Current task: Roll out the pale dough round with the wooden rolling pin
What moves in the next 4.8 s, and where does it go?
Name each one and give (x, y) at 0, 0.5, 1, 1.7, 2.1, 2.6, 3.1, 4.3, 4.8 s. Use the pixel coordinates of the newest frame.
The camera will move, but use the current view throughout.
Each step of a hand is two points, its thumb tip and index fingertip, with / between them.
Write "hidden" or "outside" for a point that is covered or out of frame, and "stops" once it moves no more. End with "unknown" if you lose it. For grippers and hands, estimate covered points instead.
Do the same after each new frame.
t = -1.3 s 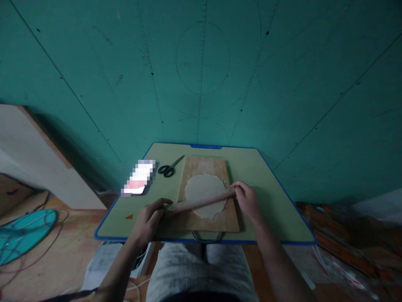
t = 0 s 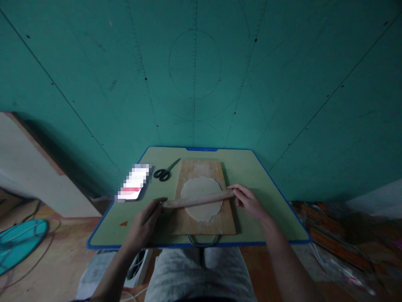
wooden rolling pin: (199, 200) (196, 199) (197, 196) (196, 193) stops
left hand: (160, 207)/(166, 201) (160, 204)/(164, 198) (161, 200)/(159, 201) (161, 198)/(161, 199) (161, 196)/(163, 195) (162, 195)/(163, 195) (162, 192)/(163, 194) (171, 190)/(167, 191) (171, 192)/(168, 191)
right hand: (232, 190)/(227, 190) (233, 190)/(229, 187) (234, 189)/(233, 188) (231, 188)/(232, 188) (231, 188)/(231, 188) (230, 189)/(230, 188) (231, 189)/(231, 189) (234, 190)/(234, 188) (233, 189)/(235, 188)

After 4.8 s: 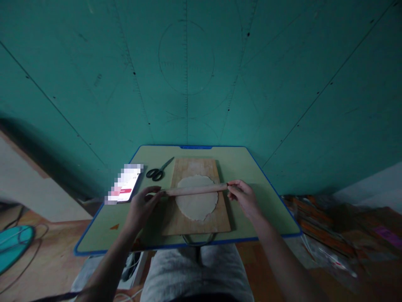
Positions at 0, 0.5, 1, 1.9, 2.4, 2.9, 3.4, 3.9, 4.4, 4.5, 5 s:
wooden rolling pin: (193, 190) (193, 189) (193, 189) (194, 189) (194, 188) (194, 178) (195, 174) (195, 189) (193, 192) stops
left hand: (164, 192)/(161, 191) (171, 191)/(174, 188) (194, 190)/(197, 186) (193, 188)/(196, 185) (199, 189)/(196, 181) (202, 171)/(196, 169) (200, 167)/(197, 167) (200, 197)/(201, 185) (175, 195)/(174, 186) (175, 196)/(175, 187) (175, 196)/(176, 190)
right hand: (227, 186)/(229, 185) (225, 185)/(228, 186) (226, 188)/(229, 188) (232, 191)/(236, 185) (227, 187)/(231, 185) (225, 175)/(226, 175) (224, 169)/(224, 171) (226, 169)/(223, 171) (220, 174)/(217, 175) (218, 175)/(217, 176) (215, 176)/(216, 173)

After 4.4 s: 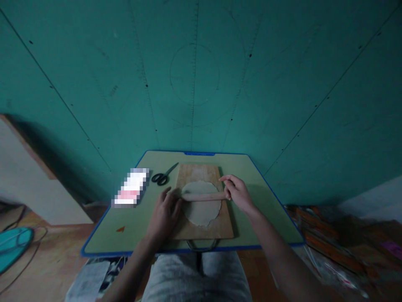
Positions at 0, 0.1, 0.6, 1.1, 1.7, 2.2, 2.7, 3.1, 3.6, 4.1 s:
wooden rolling pin: (197, 197) (196, 197) (197, 199) (196, 203) (194, 209) (182, 205) (177, 209) (193, 213) (201, 203) (171, 191)
left hand: (180, 200)/(179, 191) (179, 200)/(179, 192) (180, 201)/(181, 195) (183, 212)/(184, 207) (184, 220)/(187, 216) (176, 220)/(180, 203) (159, 215)/(162, 206) (183, 222)/(186, 210) (185, 227)/(202, 205) (168, 213)/(175, 202)
right hand: (224, 181)/(221, 182) (222, 181)/(220, 182) (219, 182)/(220, 179) (217, 185)/(218, 185) (201, 189)/(196, 184) (179, 180)/(174, 175) (182, 183)/(177, 177) (202, 195)/(195, 189) (215, 187)/(212, 175) (194, 208)/(193, 189)

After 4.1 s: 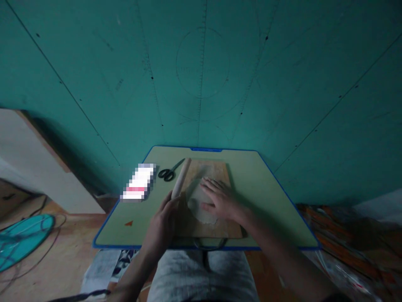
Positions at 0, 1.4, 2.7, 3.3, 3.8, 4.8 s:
left hand: (174, 209)/(181, 198) (175, 214)/(183, 208) (176, 212)/(183, 207) stops
right hand: (201, 205)/(199, 185) (206, 201)/(202, 196) (206, 200)/(202, 193) (207, 196)/(202, 191) (207, 194)/(202, 192) (207, 200)/(201, 196)

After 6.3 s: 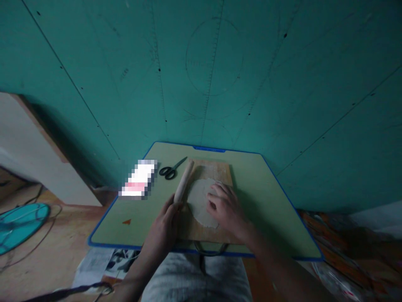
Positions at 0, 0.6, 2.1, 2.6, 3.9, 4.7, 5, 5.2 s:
wooden rolling pin: (180, 190) (180, 190) (180, 190) (181, 190) (180, 190) (190, 193) (210, 201) (211, 201)
left hand: (177, 212)/(183, 205) (176, 212)/(183, 206) (176, 213)/(183, 207) (176, 212)/(184, 207) (176, 211)/(184, 205) (182, 219)/(192, 210) (195, 235)/(215, 209) (201, 234)/(218, 207)
right hand: (209, 201)/(206, 202) (208, 198)/(207, 200) (212, 201)/(206, 200) (210, 203)/(204, 194) (212, 202)/(210, 185) (219, 191)/(213, 190) (213, 176)/(209, 169) (205, 173)/(201, 169)

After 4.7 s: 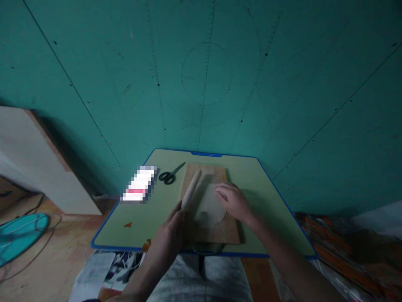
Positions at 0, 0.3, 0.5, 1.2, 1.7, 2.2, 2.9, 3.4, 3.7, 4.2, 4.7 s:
wooden rolling pin: (188, 196) (208, 203) (209, 203) (195, 206) (208, 204) (203, 207) (190, 205) (183, 200) (192, 202) (197, 201) (198, 186)
left hand: (181, 221)/(190, 213) (193, 237)/(213, 211) (199, 236)/(215, 208) (183, 227)/(194, 204) (201, 232)/(211, 212) (179, 230)/(199, 212) (182, 216)/(186, 202) (174, 206)/(178, 198) (176, 207)/(182, 199) (196, 201)/(191, 185) (195, 181)/(193, 170)
right hand: (216, 193)/(210, 193) (210, 179)/(206, 173) (203, 177)/(199, 174) (189, 170)/(188, 171) (205, 180)/(202, 173) (213, 189)/(209, 186) (190, 178)/(191, 172) (188, 174)/(187, 172) (204, 206)/(201, 193) (201, 210)/(206, 188) (198, 187)/(201, 173)

